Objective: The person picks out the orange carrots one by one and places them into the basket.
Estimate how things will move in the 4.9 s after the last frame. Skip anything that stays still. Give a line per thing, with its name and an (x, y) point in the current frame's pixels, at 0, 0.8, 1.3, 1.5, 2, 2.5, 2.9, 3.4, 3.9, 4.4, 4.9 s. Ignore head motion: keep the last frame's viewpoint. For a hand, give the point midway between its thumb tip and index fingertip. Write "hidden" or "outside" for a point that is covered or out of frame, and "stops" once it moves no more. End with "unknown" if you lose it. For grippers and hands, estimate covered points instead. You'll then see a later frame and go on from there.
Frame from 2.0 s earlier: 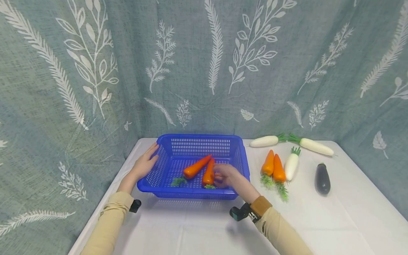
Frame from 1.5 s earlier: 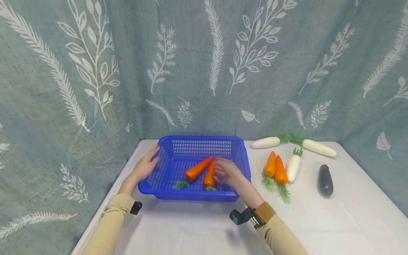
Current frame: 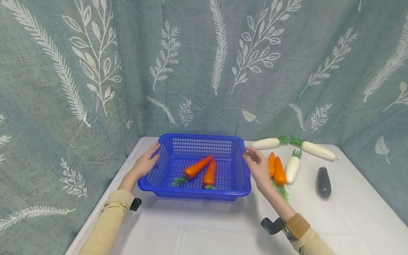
right hand: (235, 152) (263, 160) (272, 164) (272, 164) (268, 169) (264, 172) (261, 172) stops

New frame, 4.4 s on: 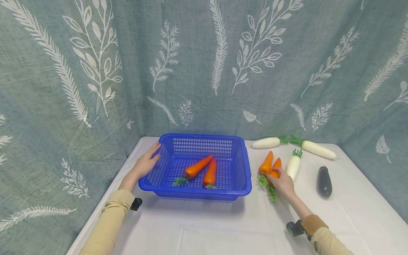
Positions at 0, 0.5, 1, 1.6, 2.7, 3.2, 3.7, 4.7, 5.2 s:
orange carrot with green leaves: (275, 171) (275, 171) (273, 172) (274, 168) (273, 155) (272, 153) (267, 150) (243, 148) (233, 149)
right hand: (260, 172) (260, 172) (260, 171) (261, 167) (264, 152) (263, 150) (258, 147) (238, 147) (227, 148)

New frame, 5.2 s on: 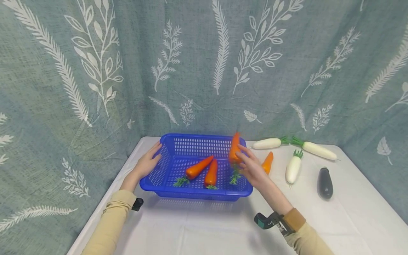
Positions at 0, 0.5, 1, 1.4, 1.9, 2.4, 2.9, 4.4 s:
orange carrot with green leaves: (235, 149) (227, 156) (226, 159) (225, 161) (223, 165) (223, 169) (224, 171) (225, 172)
right hand: (229, 149) (221, 153) (218, 155) (215, 158) (213, 162) (212, 166) (212, 170) (213, 174)

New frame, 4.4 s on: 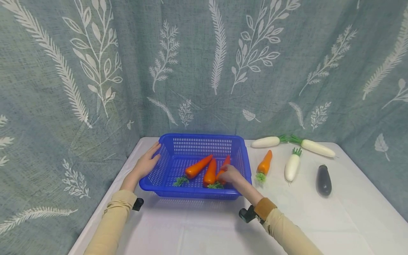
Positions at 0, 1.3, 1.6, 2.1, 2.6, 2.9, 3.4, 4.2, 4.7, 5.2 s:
right hand: (212, 173) (214, 164) (213, 162) (212, 161) (210, 159) (210, 156) (211, 155) (233, 150) (251, 152) (262, 154)

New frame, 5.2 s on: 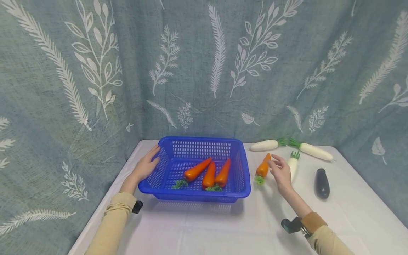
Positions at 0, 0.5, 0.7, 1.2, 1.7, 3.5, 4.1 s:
right hand: (261, 157) (263, 157) (261, 158) (259, 160) (256, 160) (253, 165) (253, 165)

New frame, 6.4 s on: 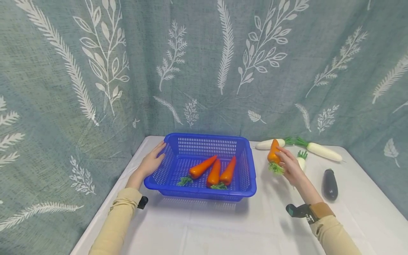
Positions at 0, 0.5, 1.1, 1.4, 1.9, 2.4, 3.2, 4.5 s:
orange carrot with light green leaves: (274, 152) (266, 150) (254, 146) (248, 144) (234, 145) (222, 149) (212, 152) (204, 174)
right hand: (266, 149) (258, 146) (248, 143) (241, 141) (228, 144) (216, 147) (204, 148) (197, 168)

